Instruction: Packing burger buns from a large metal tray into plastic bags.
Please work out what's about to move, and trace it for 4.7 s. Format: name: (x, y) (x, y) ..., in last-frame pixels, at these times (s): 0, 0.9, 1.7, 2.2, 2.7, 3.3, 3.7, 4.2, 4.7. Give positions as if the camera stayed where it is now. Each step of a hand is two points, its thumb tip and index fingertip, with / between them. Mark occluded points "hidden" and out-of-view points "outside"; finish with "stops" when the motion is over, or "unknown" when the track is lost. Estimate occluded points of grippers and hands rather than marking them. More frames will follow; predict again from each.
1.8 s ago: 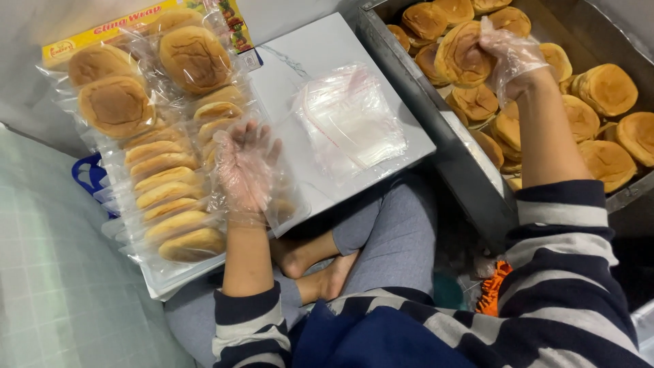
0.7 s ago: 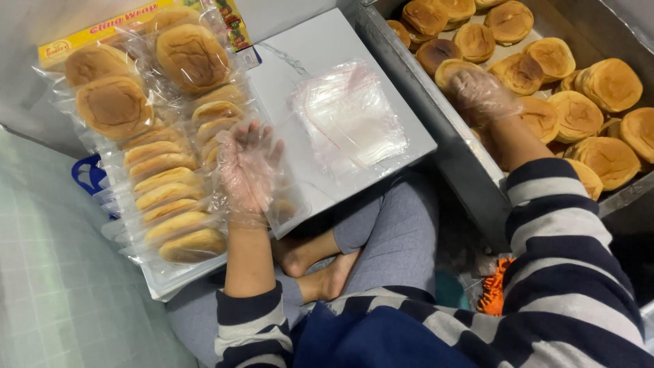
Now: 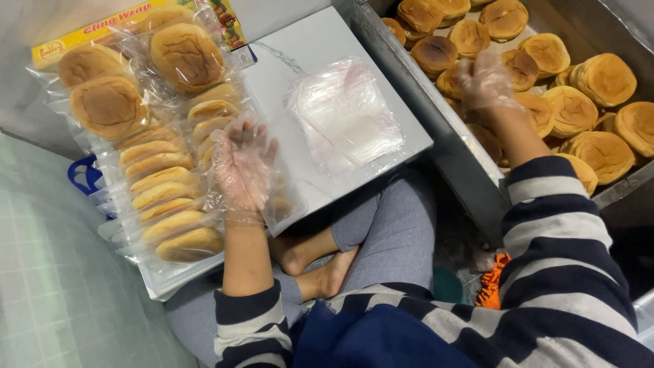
browned burger bun: (457, 82) (459, 79) (360, 86) (334, 110) (324, 144) (261, 133) (212, 131) (186, 107) (149, 142)
clear plastic bag: (259, 176) (256, 179) (269, 174) (314, 139) (322, 142) (263, 131) (211, 121) (173, 90) (148, 124)
left hand: (223, 138)/(235, 129) (222, 139)/(234, 130) (216, 137)/(232, 128) (261, 134)/(279, 116) (273, 131)/(306, 124) (238, 134)/(235, 126) (163, 140)/(161, 127) (115, 134)/(125, 119) (90, 117)/(83, 103)
right hand: (466, 72)/(479, 54) (447, 82)/(480, 75) (380, 68)/(369, 45) (347, 88)/(344, 77) (343, 112)/(339, 105) (299, 99)/(285, 95) (235, 84)/(233, 86) (199, 54)/(157, 52) (187, 89)/(179, 94)

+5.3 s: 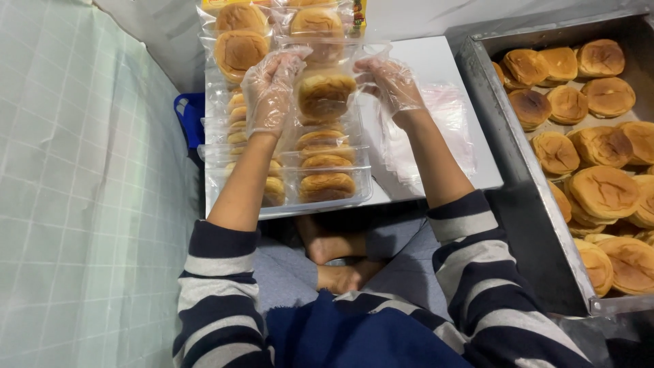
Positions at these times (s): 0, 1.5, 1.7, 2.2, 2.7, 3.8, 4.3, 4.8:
browned burger bun: (326, 96) (329, 107) (328, 106) (330, 104) (329, 104) (329, 48) (323, 42) (320, 50)
clear plastic bag: (327, 82) (330, 93) (330, 94) (331, 99) (330, 99) (329, 44) (323, 39) (320, 46)
left hand: (295, 59)/(305, 52) (286, 85)/(293, 84) (289, 89)/(298, 79) (295, 88)/(296, 82) (294, 82)/(292, 87) (289, 40)/(292, 41) (284, 27)/(279, 32) (271, 36)/(274, 42)
right hand: (372, 67)/(361, 67) (377, 86)/(378, 79) (372, 83)/(372, 72) (374, 81)/(370, 77) (372, 75)/(372, 84) (368, 19)/(367, 28) (359, 8)/(355, 16) (353, 18)/(347, 29)

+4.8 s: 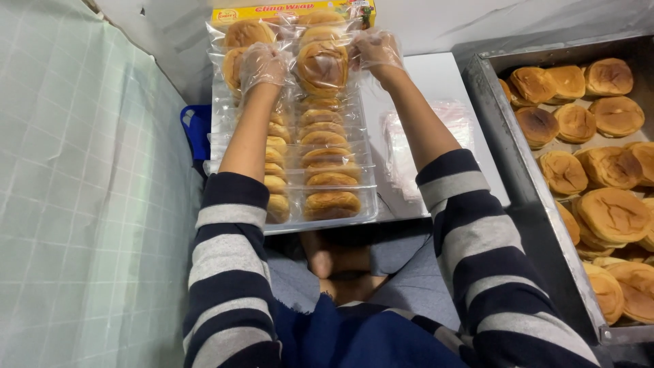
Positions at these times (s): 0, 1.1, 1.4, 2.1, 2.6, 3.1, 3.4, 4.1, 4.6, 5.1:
browned burger bun: (322, 67) (331, 78) stops
clear plastic bag: (322, 64) (332, 76) stops
left hand: (273, 53)/(276, 59) (470, 223)/(469, 202) (474, 220)/(473, 211) (412, 209)/(403, 183) (364, 180)/(359, 160) (370, 178)/(366, 165) (373, 177)/(369, 166) (442, 171)/(429, 149) (437, 162)/(428, 145) (434, 154)/(426, 140)
right hand: (355, 38)/(350, 48) (485, 25)/(476, 41) (500, 19)/(496, 30) (645, 55)/outside (606, 65)/outside (615, 81)/(643, 69) (568, 72)/(604, 70) (460, 155)/(482, 134) (458, 158)/(478, 141) (459, 158)/(478, 147)

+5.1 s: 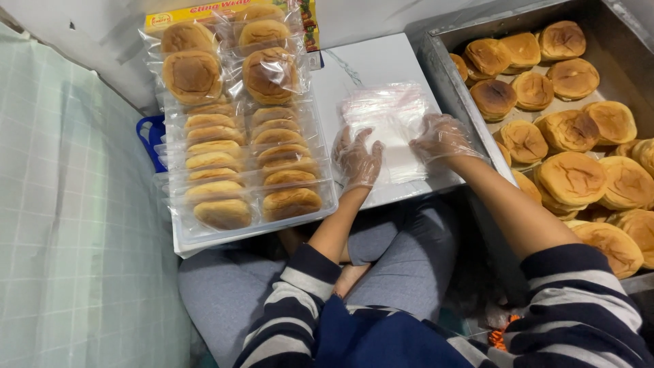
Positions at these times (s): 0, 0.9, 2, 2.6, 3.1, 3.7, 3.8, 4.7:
clear plastic bag: (388, 136) (402, 131) (398, 115) (391, 131) (391, 132) (379, 123) (379, 124) (387, 128)
left hand: (380, 141)/(372, 129) (390, 146)/(387, 129) (342, 131)/(360, 106) (350, 110)/(365, 104) (352, 111)/(368, 107) (343, 108)/(364, 104) (333, 111)/(362, 103) (354, 113)/(368, 105)
right hand: (407, 143)/(426, 130) (419, 124)/(434, 96) (440, 88)/(448, 89) (431, 109)/(438, 105) (420, 126)/(418, 118) (440, 102)/(416, 107) (450, 95)/(409, 104) (450, 106)/(398, 107)

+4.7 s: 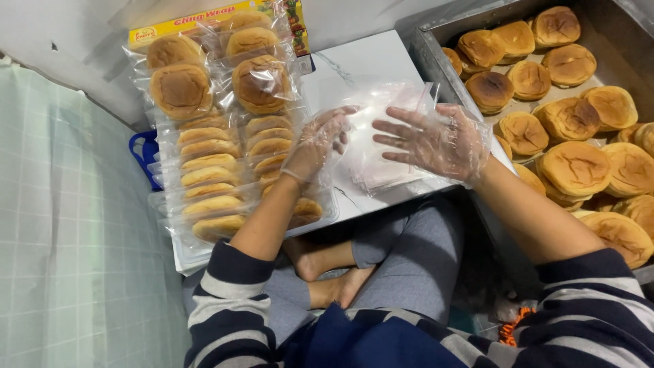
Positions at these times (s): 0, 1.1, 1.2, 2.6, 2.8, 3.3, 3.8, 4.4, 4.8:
golden burger bun: (575, 168) (575, 168) (575, 168) (575, 168) (575, 168) (563, 175) (555, 179) (487, 79) (392, 90)
clear plastic bag: (378, 131) (359, 148) (357, 146) (310, 165) (297, 168) (295, 169) (299, 171) (302, 159) (304, 149)
left hand: (343, 119)/(356, 109) (333, 108)/(363, 97) (337, 116)/(366, 105) (271, 114)/(285, 109) (267, 120)/(278, 115) (266, 123)/(278, 119) (267, 124)/(280, 120) (264, 116)/(277, 107) (267, 110)/(277, 102)
right hand: (441, 104)/(388, 108) (412, 122)/(364, 138) (415, 118)/(366, 132) (442, 90)/(388, 104) (492, 66)/(434, 80) (574, 152)/(583, 134) (551, 174)/(579, 142) (507, 76)/(507, 50) (415, 87)/(404, 56)

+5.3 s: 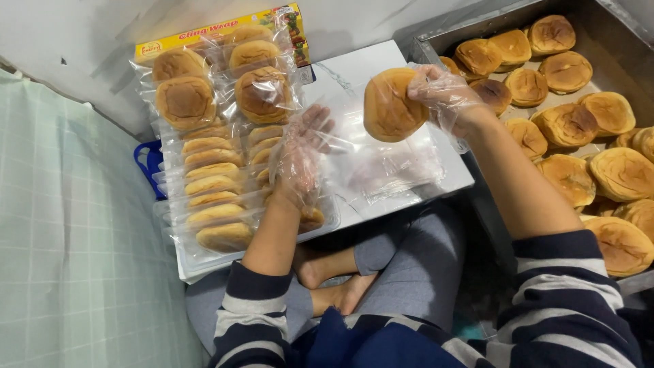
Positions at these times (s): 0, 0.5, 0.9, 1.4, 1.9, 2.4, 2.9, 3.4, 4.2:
golden burger bun: (395, 104) (387, 109) (380, 131) (372, 128) (366, 134) (325, 114) (259, 135) (216, 157) (221, 164)
clear plastic bag: (332, 148) (352, 138) (363, 142) (361, 137) (361, 136) (327, 105) (269, 119) (232, 133) (235, 142)
left hand: (300, 122)/(316, 107) (311, 118)/(335, 110) (316, 116)/(334, 108) (325, 121)/(339, 113) (334, 132)/(346, 128) (307, 120)/(306, 118) (213, 133)/(229, 125) (192, 131)/(198, 124) (194, 141)/(195, 134)
right hand: (412, 92)/(413, 77) (402, 95)/(405, 86) (399, 113)/(393, 100) (393, 108)/(394, 103) (376, 110)/(379, 111) (398, 79)/(372, 92) (304, 90)/(304, 106) (243, 97)/(249, 99) (268, 117)/(274, 109)

